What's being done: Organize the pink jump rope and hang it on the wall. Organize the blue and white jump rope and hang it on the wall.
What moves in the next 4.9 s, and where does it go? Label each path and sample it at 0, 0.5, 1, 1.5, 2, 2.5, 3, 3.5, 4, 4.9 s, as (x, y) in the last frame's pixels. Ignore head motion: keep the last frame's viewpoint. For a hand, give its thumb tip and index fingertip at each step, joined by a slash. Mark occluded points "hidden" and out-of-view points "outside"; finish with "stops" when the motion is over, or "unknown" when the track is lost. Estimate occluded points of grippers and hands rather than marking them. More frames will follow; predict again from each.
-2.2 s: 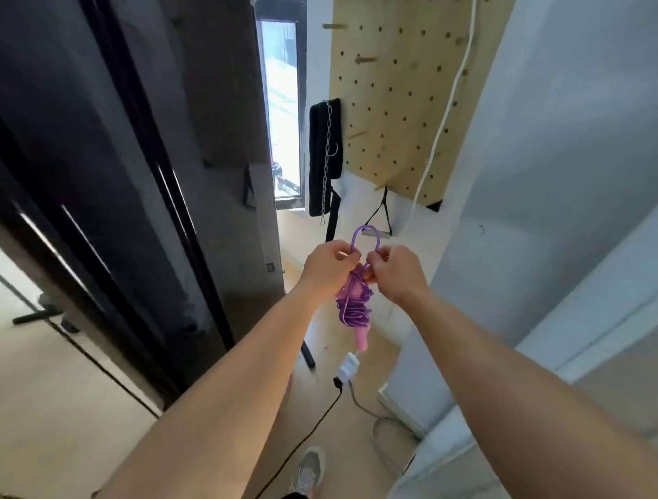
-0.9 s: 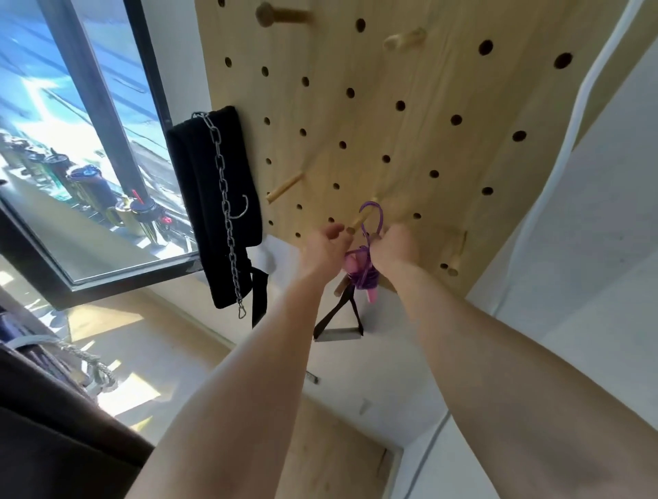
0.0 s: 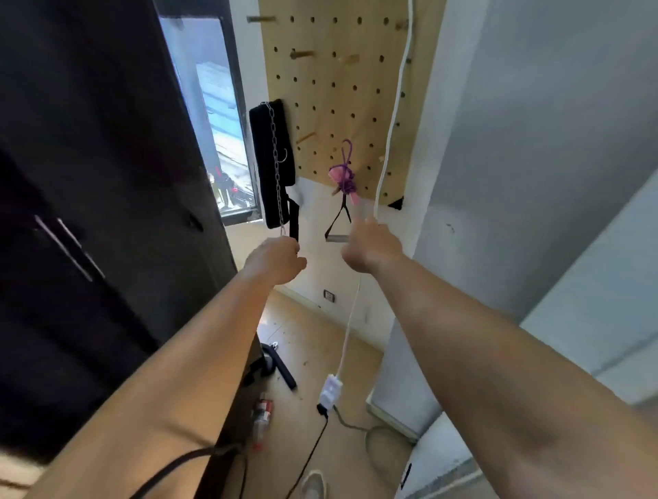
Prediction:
left hand: (303, 258)/(296, 245) (280, 459)/(268, 433) outside outside outside outside outside outside outside outside
right hand: (355, 245)/(355, 231) (382, 417)/(387, 367) outside outside outside outside outside outside outside outside

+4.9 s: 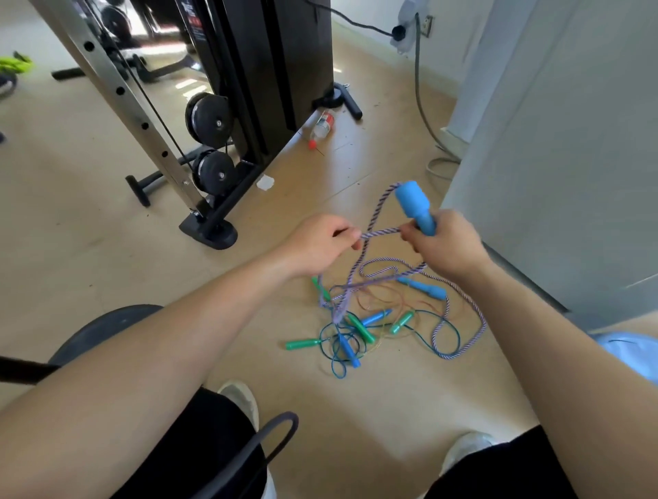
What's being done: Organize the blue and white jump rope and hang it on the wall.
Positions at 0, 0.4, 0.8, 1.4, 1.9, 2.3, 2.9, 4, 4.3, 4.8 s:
blue and white jump rope with light blue handles: (401, 242) (391, 253) (406, 241) (395, 248) (375, 253) (415, 247) (393, 252) (409, 272) (381, 266) (408, 266)
left hand: (357, 231)/(358, 250) (347, 232)/(348, 250) (317, 239)/(311, 264) (336, 228)/(333, 252) (351, 229)/(350, 252) (301, 231)/(297, 254) (320, 236)/(318, 261) (307, 231)/(295, 255) (364, 213)/(360, 237) (322, 218)/(318, 239)
right hand: (402, 227)/(412, 240) (386, 249)/(388, 254) (445, 210)/(449, 225) (404, 209)/(408, 227) (357, 238)/(357, 253) (462, 199)/(459, 215) (416, 207)/(421, 228) (473, 214)/(482, 224) (366, 228)/(363, 244) (467, 212)/(470, 227)

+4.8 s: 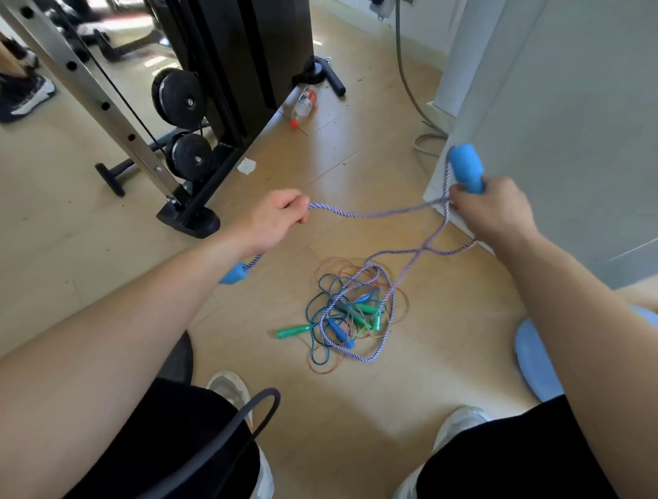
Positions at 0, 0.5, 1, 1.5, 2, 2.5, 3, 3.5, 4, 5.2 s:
blue and white jump rope with light blue handles: (396, 247) (376, 253) (408, 244) (345, 281) (340, 278) (345, 278) (354, 285) (368, 283) (364, 300) (341, 268)
left hand: (304, 199)/(299, 223) (340, 213)/(337, 234) (328, 242)/(317, 256) (338, 214)/(338, 227) (364, 265)/(354, 249) (350, 288)/(355, 261) (355, 295)/(359, 275) (375, 245)/(386, 257) (376, 255)/(374, 275) (343, 211)/(341, 216)
right hand: (456, 187)/(459, 203) (388, 189)/(392, 209) (449, 186)/(451, 200) (349, 255)/(347, 265) (355, 280)/(377, 276) (373, 231)/(389, 256) (369, 229)/(369, 236) (370, 224)/(376, 213) (386, 221)/(405, 223) (366, 268)/(374, 284)

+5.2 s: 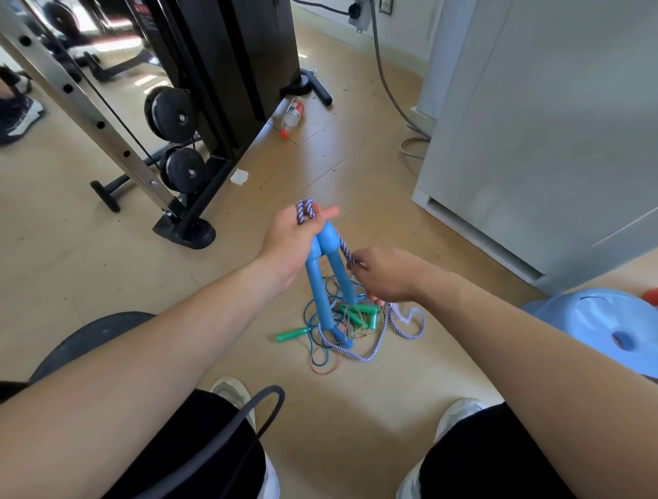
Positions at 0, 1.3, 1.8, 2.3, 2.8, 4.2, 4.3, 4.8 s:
blue and white jump rope with light blue handles: (332, 265) (343, 242) (340, 244) (332, 251) (334, 278) (329, 282) (330, 283) (323, 280)
left hand: (331, 212)/(329, 217) (338, 208)/(351, 207) (336, 207)/(346, 208) (336, 217)/(329, 206) (350, 259)/(345, 237) (330, 265)/(339, 237) (331, 264)/(340, 238) (329, 255)/(335, 224)
right hand: (356, 264)/(364, 280) (334, 265)/(369, 240) (332, 265)/(345, 241) (320, 271)/(343, 264) (342, 244)/(353, 257) (357, 256)/(362, 231) (360, 254)/(361, 232) (342, 252)/(326, 250)

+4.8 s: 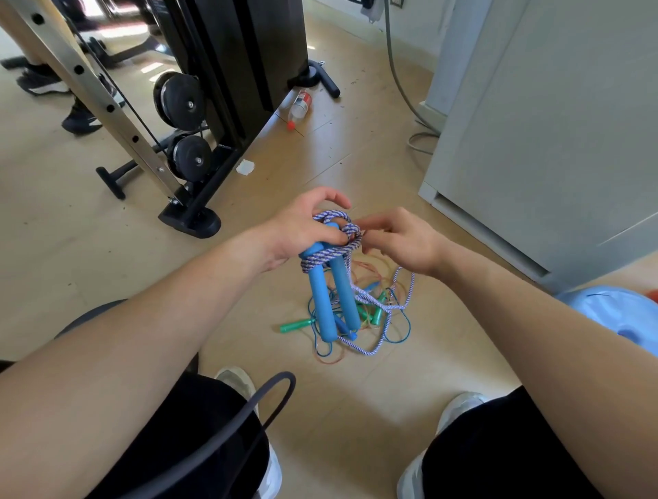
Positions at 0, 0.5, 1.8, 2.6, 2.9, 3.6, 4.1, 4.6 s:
blue and white jump rope with light blue handles: (335, 268) (325, 270) (324, 258) (311, 204) (311, 213) (308, 222) (336, 229) (355, 239)
left hand: (341, 243)/(348, 212) (356, 262)/(349, 230) (308, 261)/(317, 242) (284, 200)/(287, 176) (286, 214)/(288, 190) (282, 219)/(287, 196) (330, 223)/(346, 201) (337, 232)/(349, 208)
right hand: (356, 239)/(339, 237) (350, 250)/(355, 244) (396, 240)/(380, 232) (410, 226)/(437, 213) (433, 228)/(464, 222) (457, 242)/(450, 232) (387, 213)/(368, 188) (371, 208)/(380, 234)

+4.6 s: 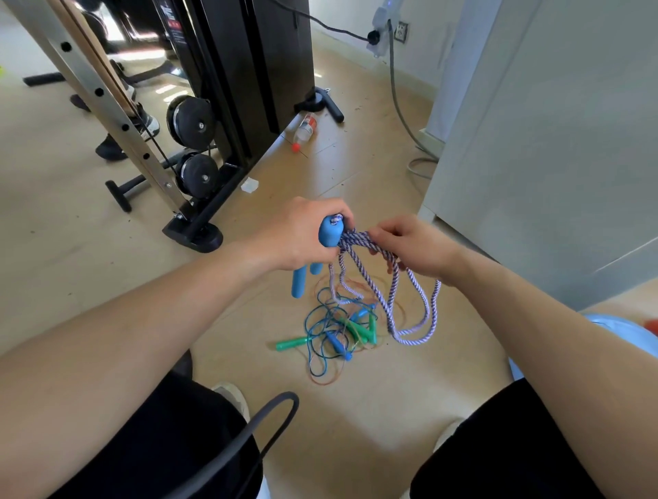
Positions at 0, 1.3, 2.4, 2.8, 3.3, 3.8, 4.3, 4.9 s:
blue and white jump rope with light blue handles: (352, 259) (331, 256) (341, 270) (343, 270) (333, 263) (346, 270) (357, 265) (366, 277)
left hand: (334, 252)/(347, 230) (331, 248)/(343, 224) (322, 258)/(334, 236) (335, 263)/(347, 241) (305, 247)/(310, 226) (350, 255)/(356, 228) (359, 236)/(350, 218) (366, 230)/(356, 226)
right hand: (368, 230)/(377, 255) (357, 237)/(355, 247) (428, 224)/(426, 237) (375, 254)/(363, 252) (457, 216)/(454, 231) (357, 264)/(357, 257) (387, 227)/(376, 239) (379, 216)/(383, 236)

